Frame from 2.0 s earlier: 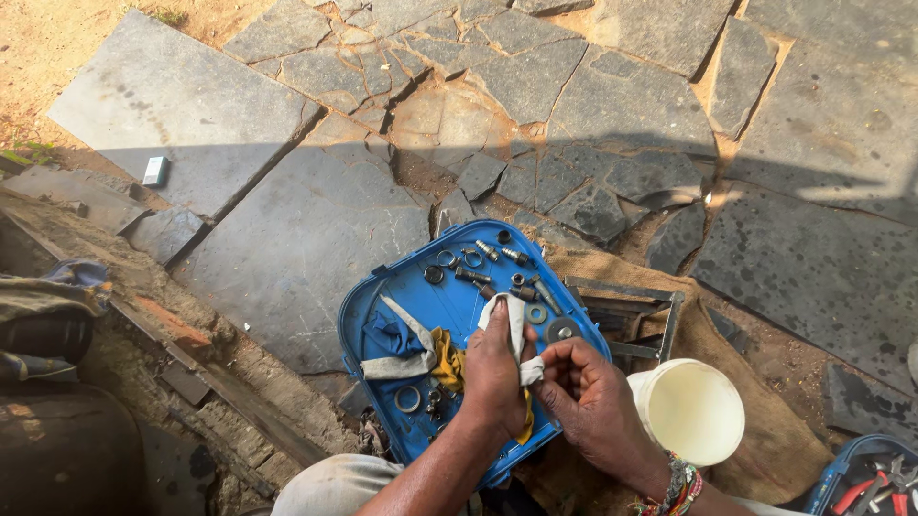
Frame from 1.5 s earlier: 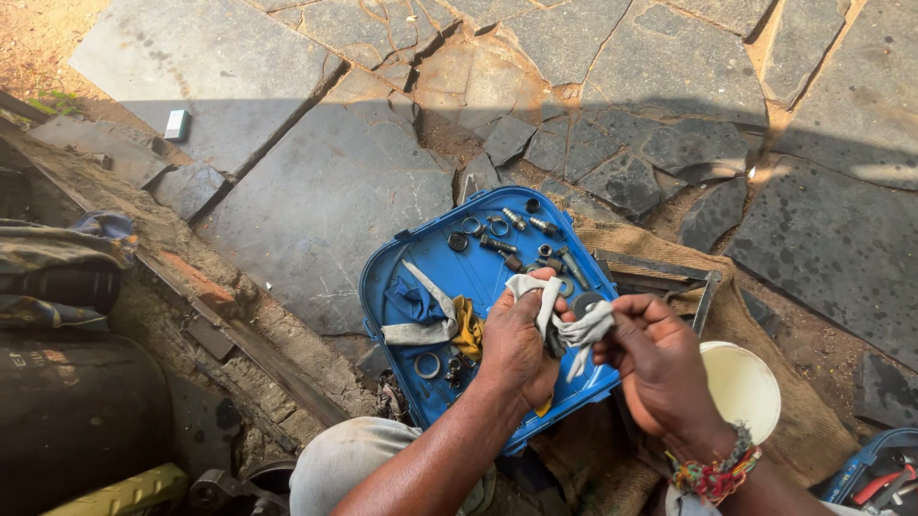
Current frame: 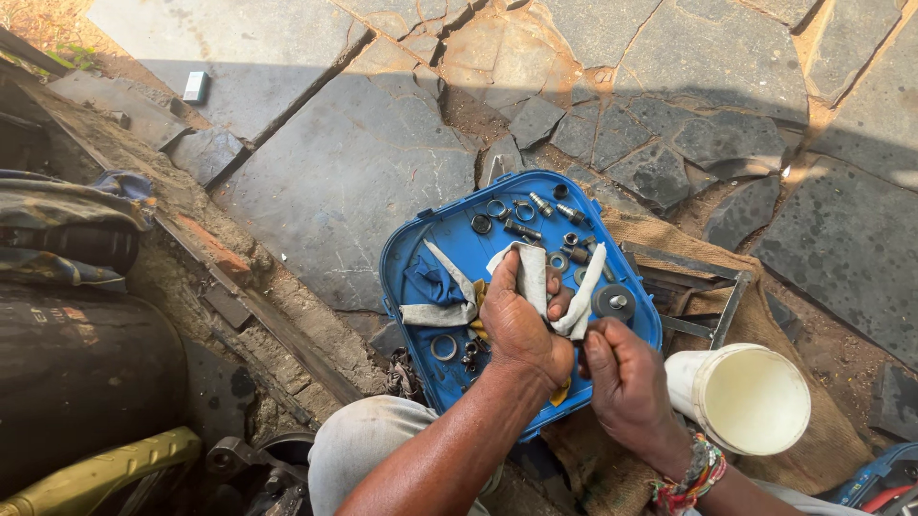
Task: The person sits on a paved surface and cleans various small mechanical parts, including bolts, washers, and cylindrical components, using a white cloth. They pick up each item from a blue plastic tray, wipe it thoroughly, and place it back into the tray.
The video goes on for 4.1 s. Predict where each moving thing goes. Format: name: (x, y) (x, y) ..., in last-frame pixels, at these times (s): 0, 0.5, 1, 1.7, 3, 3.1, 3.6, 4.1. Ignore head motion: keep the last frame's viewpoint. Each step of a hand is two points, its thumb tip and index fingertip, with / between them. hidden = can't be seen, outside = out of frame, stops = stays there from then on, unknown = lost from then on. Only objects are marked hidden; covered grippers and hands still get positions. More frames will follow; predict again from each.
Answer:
white cloth: (542, 284) (540, 286) (542, 280) (542, 270) (545, 294) (544, 292) (545, 290) (566, 288)
left hand: (508, 252)/(530, 258) (502, 248)/(529, 255) (505, 243)/(535, 249) (512, 253)/(539, 246) (491, 243)/(534, 261) (490, 243)/(533, 261) (491, 244)/(531, 258) (516, 244)/(554, 258)
right hand: (586, 337)/(581, 347) (587, 324)/(574, 352) (595, 311)/(576, 333) (602, 324)/(608, 306) (602, 320)/(583, 363) (593, 345)/(583, 340) (588, 349)/(589, 340) (611, 328)/(595, 367)

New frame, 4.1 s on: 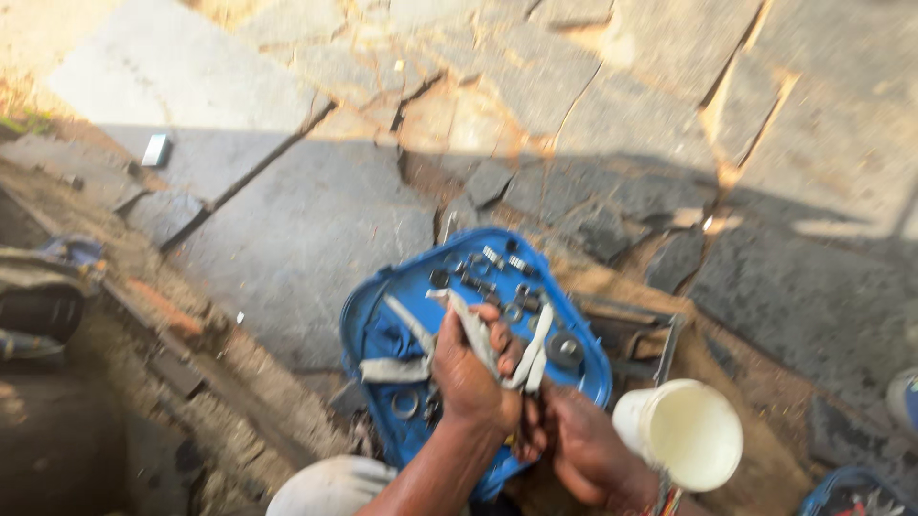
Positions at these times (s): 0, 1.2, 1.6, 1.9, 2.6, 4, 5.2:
white cloth: (499, 344) (537, 358) (538, 350) (527, 352) (519, 350) (540, 341) (525, 340)
dark cylindrical metal part with stem: hidden (582, 335) (583, 375) (590, 344) (531, 367) (546, 363) (551, 348)
left hand: (451, 306)/(485, 318) (499, 320)/(532, 326) (524, 312)/(536, 346) (495, 304)/(540, 330) (484, 316)/(531, 318) (536, 325)/(555, 327) (512, 310)/(509, 314)
right hand: (545, 378)/(534, 418) (616, 334)/(594, 325) (595, 342)/(583, 338) (612, 336)/(601, 319) (564, 380)/(571, 351) (560, 373)/(562, 342) (578, 361)/(569, 334)

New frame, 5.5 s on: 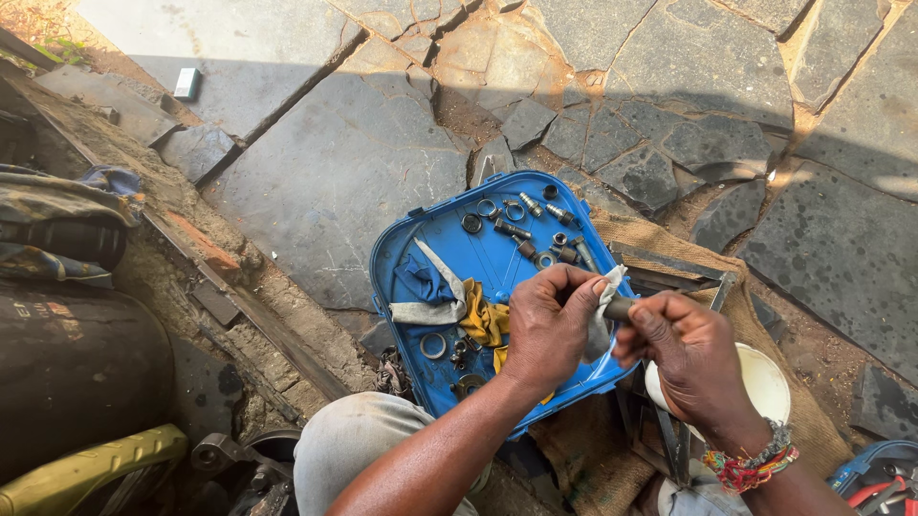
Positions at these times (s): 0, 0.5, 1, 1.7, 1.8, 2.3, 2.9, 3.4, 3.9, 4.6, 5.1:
white cloth: (604, 305) (608, 299) (394, 181) (412, 173) (416, 172) (436, 175) (439, 180) (443, 189) (526, 234) (579, 287) (612, 284)
dark cylindrical metal part with stem: (620, 308) (612, 308) (581, 301) (501, 247) (497, 250) (524, 281) stops
large flat metal washer: hidden hidden hidden hidden hidden hidden hidden hidden hidden (609, 308) (635, 309)
crumpled yellow rag: (503, 360) (503, 360) (503, 360) (503, 360) (503, 360) (426, 368) (488, 348) (527, 365) stops
black round pinion gear: (468, 386) (468, 386) (468, 386) (468, 386) (468, 386) (468, 386) (468, 386) (472, 406) (515, 415) stops
left hand: (602, 285)/(602, 288) (599, 285)/(600, 278) (357, 186)/(359, 166) (367, 178)/(374, 162) (368, 177)/(375, 161) (385, 179)/(393, 157) (389, 180)/(395, 161) (406, 177)/(412, 167) (507, 231)/(511, 199) (570, 263)/(575, 232) (606, 303)/(599, 264)
right hand: (639, 316)/(624, 317) (636, 303)/(614, 297) (602, 313)/(605, 296) (538, 260)/(547, 241) (538, 268)/(543, 258) (527, 355)/(525, 344) (497, 365)/(509, 354) (469, 355)/(486, 353) (507, 382)/(529, 383) (623, 327)/(609, 306) (616, 308)/(607, 313)

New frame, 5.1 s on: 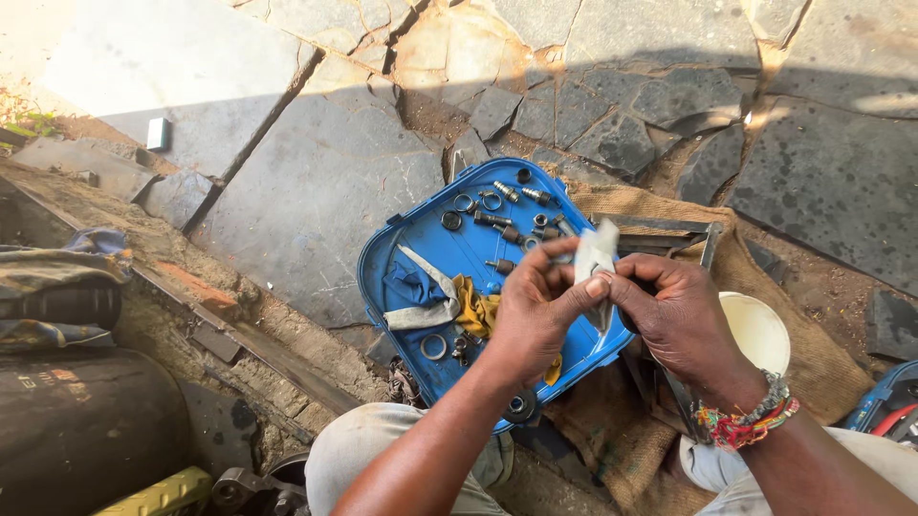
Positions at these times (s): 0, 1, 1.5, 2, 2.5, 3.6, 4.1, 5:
white cloth: (595, 258) (586, 275) (569, 291) (609, 275) (579, 257) (610, 273) (634, 259) (607, 231)
large flat metal washer: (624, 279) (682, 273) (567, 263) hidden hidden (580, 263) (553, 277) (576, 304)
left hand: (591, 279)/(579, 239) (557, 262)/(588, 261) (539, 260)/(560, 255) (620, 321)/(638, 292) (590, 298)/(562, 241) (554, 268)/(552, 245) (533, 238)/(557, 231) (512, 244)/(616, 241)
right hand: (604, 281)/(596, 288) (676, 238)/(665, 221) (589, 333)/(573, 319) (663, 266)/(627, 214) (638, 260)/(544, 254) (616, 251)/(585, 256) (658, 237)/(616, 225) (618, 230)/(606, 216)

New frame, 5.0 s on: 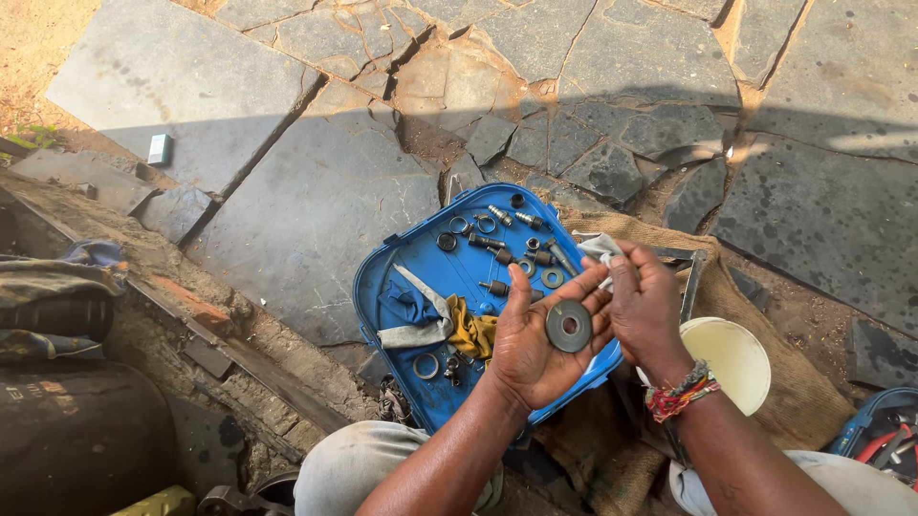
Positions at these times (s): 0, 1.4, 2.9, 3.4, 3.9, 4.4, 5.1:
white cloth: (601, 254) (572, 279) (666, 320) (685, 288) (729, 301) (724, 301) (656, 288)
large flat metal washer: (569, 325) (556, 295) (452, 252) stops
left hand: (507, 265)/(609, 264) (510, 270)/(559, 272) (449, 243)/(447, 231) (541, 448)/(522, 403) (435, 347)/(429, 332) (456, 363)/(441, 347) (589, 289)/(597, 282)
right hand: (611, 253)/(600, 239) (569, 302)/(586, 288) (650, 320)/(666, 316) (684, 297)/(689, 274) (725, 309)/(722, 279) (725, 313)/(722, 287) (678, 307)/(670, 283)

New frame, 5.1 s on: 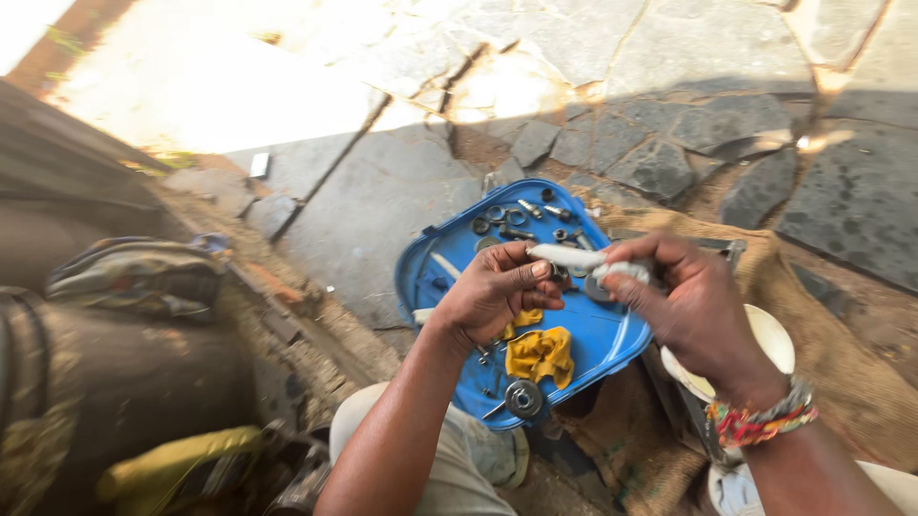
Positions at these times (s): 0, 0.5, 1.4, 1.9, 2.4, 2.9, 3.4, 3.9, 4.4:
white cloth: (595, 265) (584, 286) (622, 338) (616, 342) (628, 338) (617, 327) (621, 329) (609, 349) (597, 328)
small metal nut: (559, 272) (576, 289) (603, 314) (602, 311) (607, 312) (603, 297) (600, 293) (601, 304) (589, 290)
left hand: (544, 266)/(558, 262) (569, 280)/(584, 291) (592, 299)/(599, 305) (595, 296)/(604, 317) (603, 310)/(610, 305) (594, 291)/(602, 293) (590, 307)/(597, 279) (594, 316)/(599, 288) (588, 301)/(589, 267)
right hand: (613, 282)/(609, 262) (574, 283)/(572, 263) (624, 316)/(616, 300) (612, 312)/(616, 302) (619, 321)/(620, 309) (612, 312)/(613, 297) (629, 318)/(623, 299) (618, 321)/(618, 310) (601, 307)/(601, 297)

